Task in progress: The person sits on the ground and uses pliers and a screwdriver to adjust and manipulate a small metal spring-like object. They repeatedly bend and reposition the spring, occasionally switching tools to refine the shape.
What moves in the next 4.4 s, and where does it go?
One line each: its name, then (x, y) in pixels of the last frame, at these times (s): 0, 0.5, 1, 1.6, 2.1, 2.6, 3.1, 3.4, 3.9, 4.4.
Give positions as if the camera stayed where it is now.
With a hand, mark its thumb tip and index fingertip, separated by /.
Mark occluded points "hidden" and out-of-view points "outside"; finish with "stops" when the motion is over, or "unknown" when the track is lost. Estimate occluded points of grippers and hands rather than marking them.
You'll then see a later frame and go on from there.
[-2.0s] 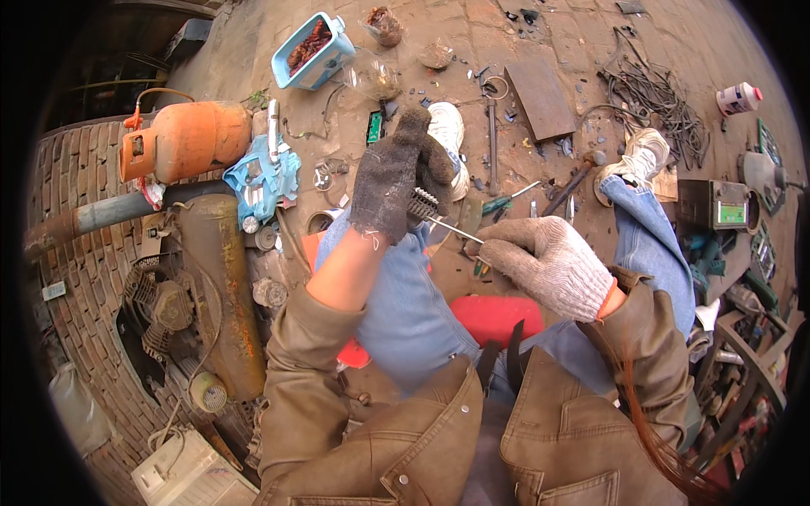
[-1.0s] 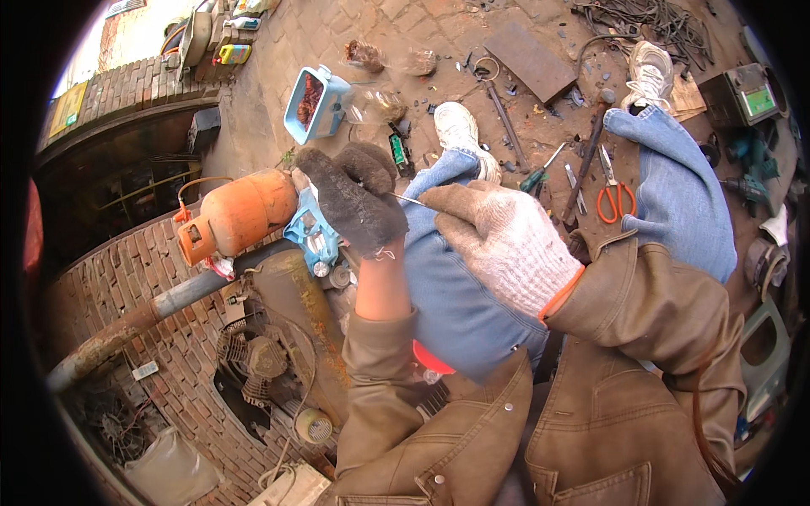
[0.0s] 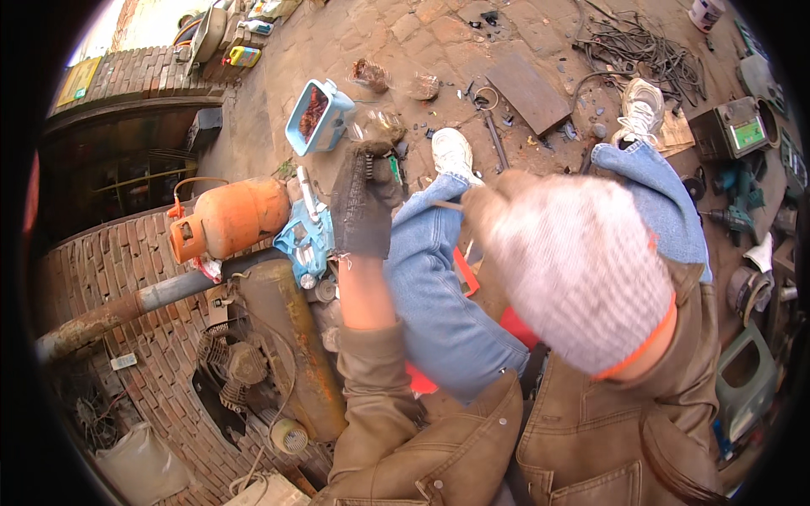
small black part with spring-like metal ribs: (370, 166) (408, 145) (395, 143) (383, 145) (394, 149) (398, 156) (402, 158) (400, 149) (426, 161) (434, 160)
thin screwdriver with green handle: (457, 207) hidden hidden (446, 167) (440, 162) (437, 166) (444, 174) (441, 157) (445, 161) (449, 158)
left hand: (357, 150)/(390, 147) (384, 143)/(411, 117) (364, 148)/(392, 124) (354, 149)/(380, 127) (375, 147)/(390, 130) (384, 151)/(396, 136) (389, 153)/(398, 135) (388, 146)/(393, 127) (429, 164)/(429, 145) (432, 160)/(438, 148)
right hand: (497, 245)/(495, 222) (425, 352)/(402, 330) (396, 376)/(356, 357) (478, 195)/(464, 166) (468, 193)/(457, 166) (477, 198)/(452, 166) (456, 192)/(448, 170) (464, 181)/(450, 157) (483, 183)/(454, 155) (487, 183)/(458, 148)

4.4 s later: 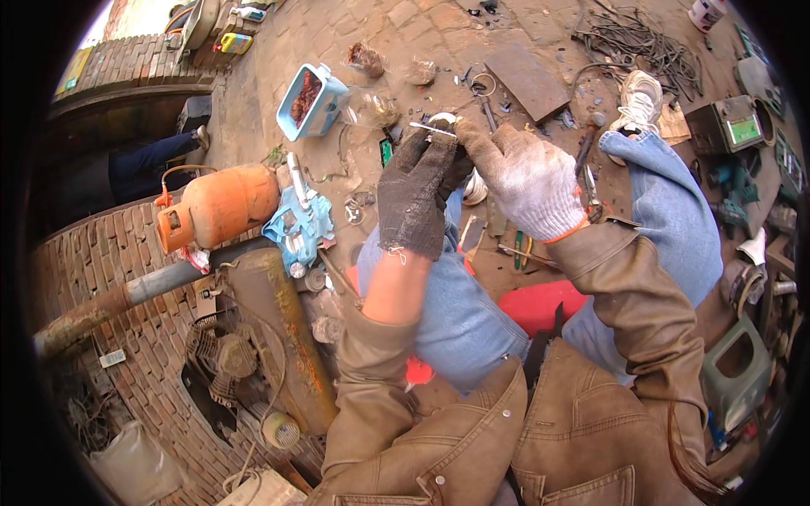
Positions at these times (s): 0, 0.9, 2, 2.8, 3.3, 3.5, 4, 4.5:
small black part with spring-like metal ribs: (439, 137) (456, 155) (433, 167) (418, 155) (396, 142) (400, 134) stops
thin screwdriver with green handle: (454, 135) (468, 163) (479, 174) (477, 162) (447, 157) (455, 147) stops
left hand: (437, 136)/(443, 125) (455, 158)/(458, 139) (439, 167)/(443, 157) (424, 156)/(420, 137) (400, 145)/(398, 121) (404, 141)/(399, 112) (414, 145)/(398, 123) (413, 146)/(400, 124)
right hand: (492, 162)/(464, 126) (478, 162)/(469, 147) (497, 190)/(508, 184) (494, 182)/(486, 152) (483, 189)/(462, 149) (484, 178)/(466, 140) stops

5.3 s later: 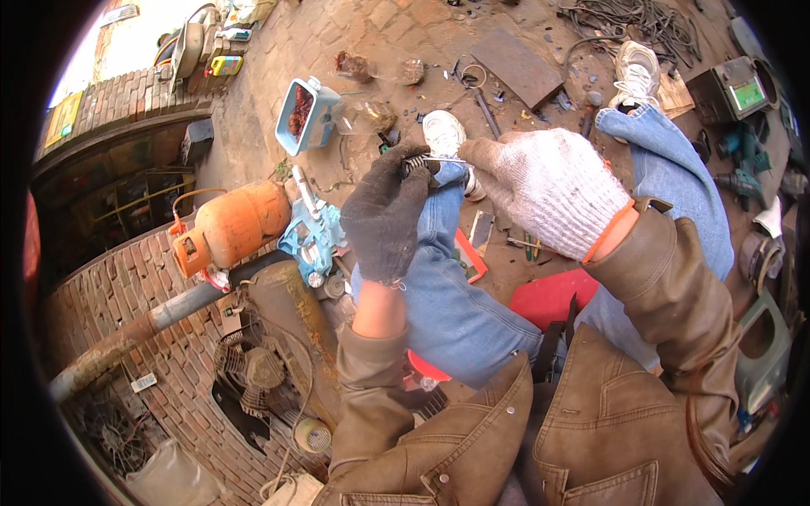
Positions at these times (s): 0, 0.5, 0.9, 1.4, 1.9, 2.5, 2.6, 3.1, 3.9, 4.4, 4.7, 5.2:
small black part with spring-like metal ribs: (415, 163) (451, 182) (420, 162) (420, 161) (402, 156) (440, 170) (444, 175) (404, 149) (424, 163) (452, 180) (415, 154) (403, 151)
thin screwdriver with green handle: (462, 161) (499, 172) (463, 162) (467, 160) (440, 156) (467, 168) (472, 173) (444, 153) (455, 165) (483, 174) (458, 157) (459, 152)
left hand: (421, 173)/(415, 146) (446, 191)/(446, 166) (425, 167)/(423, 149) (428, 169)/(425, 149) (408, 159)/(403, 144) (445, 176)/(439, 162) (447, 182)/(443, 169) (407, 153)/(412, 143) (430, 172)/(424, 154) (446, 185)/(442, 167) (418, 162)/(418, 146) (410, 159)/(404, 143)
right hand: (487, 178)/(477, 154) (504, 177)/(496, 159) (490, 176)/(493, 165) (488, 173)/(490, 156) (472, 184)/(470, 159) (486, 177)/(496, 173) (488, 176)/(499, 173) (472, 171)/(465, 150) (482, 180)/(483, 168) (492, 177)/(495, 162) (479, 170)/(481, 153) (478, 168)/(474, 146)

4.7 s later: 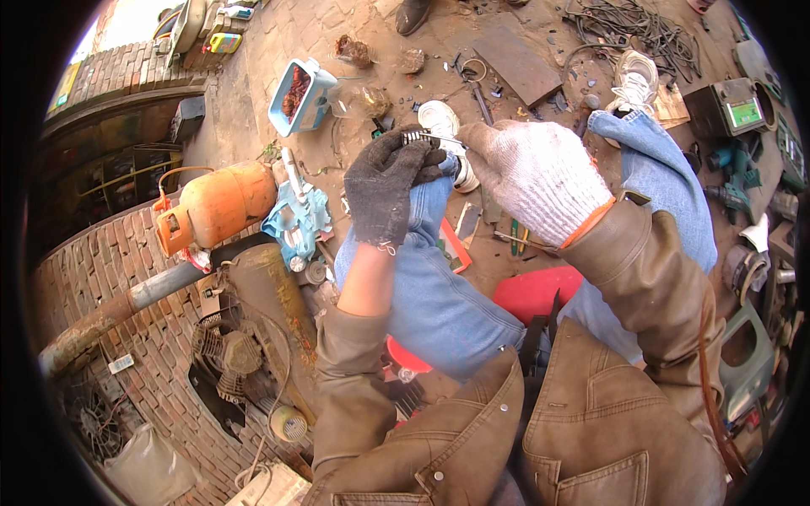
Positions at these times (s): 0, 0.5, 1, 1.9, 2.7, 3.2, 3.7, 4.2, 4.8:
small black part with spring-like metal ribs: (414, 137) (403, 131) (403, 131) (425, 142) (400, 128) (419, 142) (456, 166) (430, 139) (429, 138)
thin screwdriver with green handle: (458, 142) (461, 135) (449, 139) (463, 144) (445, 137) (455, 147) (481, 161) (469, 149) (460, 149)
left hand: (418, 144)/(417, 129) (410, 140)/(405, 124) (413, 138)/(403, 123) (429, 150)/(427, 133) (407, 133)/(399, 118) (423, 149)/(416, 133) (457, 177)/(450, 158) (430, 146)/(431, 135) (433, 146)/(431, 136)
right hand: (478, 156)/(481, 140) (479, 152)/(476, 132) (474, 156)/(466, 135) (483, 156)/(490, 149) (469, 156)/(464, 136) (476, 159)/(484, 151) (492, 161)/(500, 155) (484, 159)/(490, 146) (484, 158)/(486, 148)

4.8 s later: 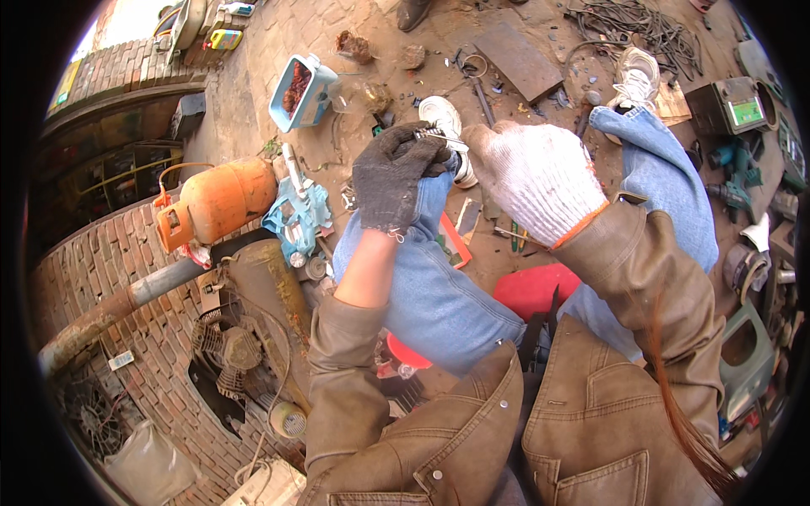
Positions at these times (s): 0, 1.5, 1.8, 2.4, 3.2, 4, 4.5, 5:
small black part with spring-like metal ribs: (429, 133) (449, 152) (443, 147) (440, 146) (447, 155) (431, 137) (439, 150) (457, 171)
thin screwdriver with green handle: (461, 143) (486, 153) (478, 152) (474, 151) (476, 158) (469, 144) (468, 153) (484, 167)
left hand: (433, 141)/(431, 131) (456, 160)/(451, 150) (448, 152)/(446, 145) (447, 152)/(442, 144) (450, 161)/(446, 147) (434, 142)/(430, 131) (445, 156)/(436, 146) (460, 182)/(454, 162)
right hand: (485, 152)/(486, 142) (497, 165)/(502, 155) (491, 163)/(494, 151) (489, 162)/(496, 153) (488, 167)/(495, 155) (481, 157)/(485, 143) (485, 163)/(491, 155) (495, 168)/(497, 159)

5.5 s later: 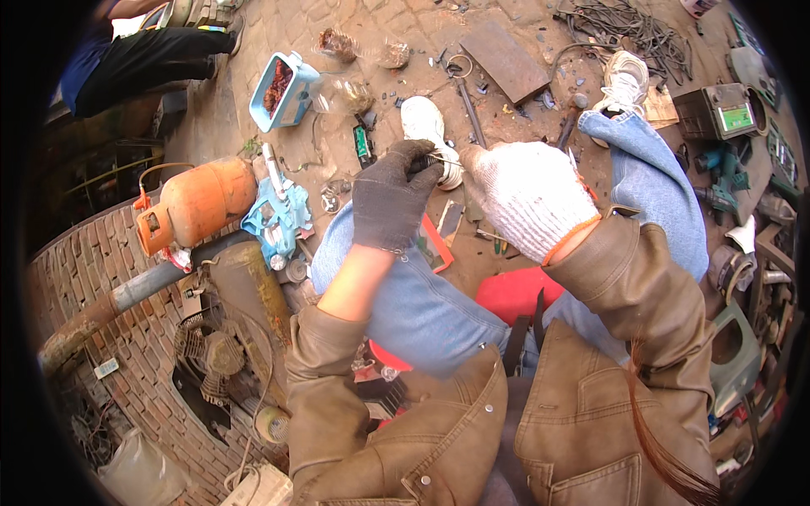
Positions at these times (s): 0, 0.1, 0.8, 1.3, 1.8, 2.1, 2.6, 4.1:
small black part with spring-like metal ribs: (432, 158) (432, 156) (426, 152) (431, 157) (431, 157) (440, 168) (451, 191) (463, 175)
thin screwdriver with green handle: (459, 164) (460, 164) (457, 156) (460, 161) (460, 161) (467, 169) (477, 184) (493, 145)
left hand: (438, 168)/(427, 150) (436, 167)/(425, 149) (430, 155)/(427, 147) (434, 163)/(429, 151) (440, 161)/(433, 156) (446, 172)/(437, 163) (454, 203)/(449, 180) (462, 189)/(457, 154)
right hand: (473, 176)/(485, 170) (474, 175)/(486, 169) (472, 169)/(482, 163) (477, 171)/(489, 170) (475, 169)/(488, 170) (481, 173)/(495, 176) (490, 185)/(502, 182) (479, 159)/(470, 158)

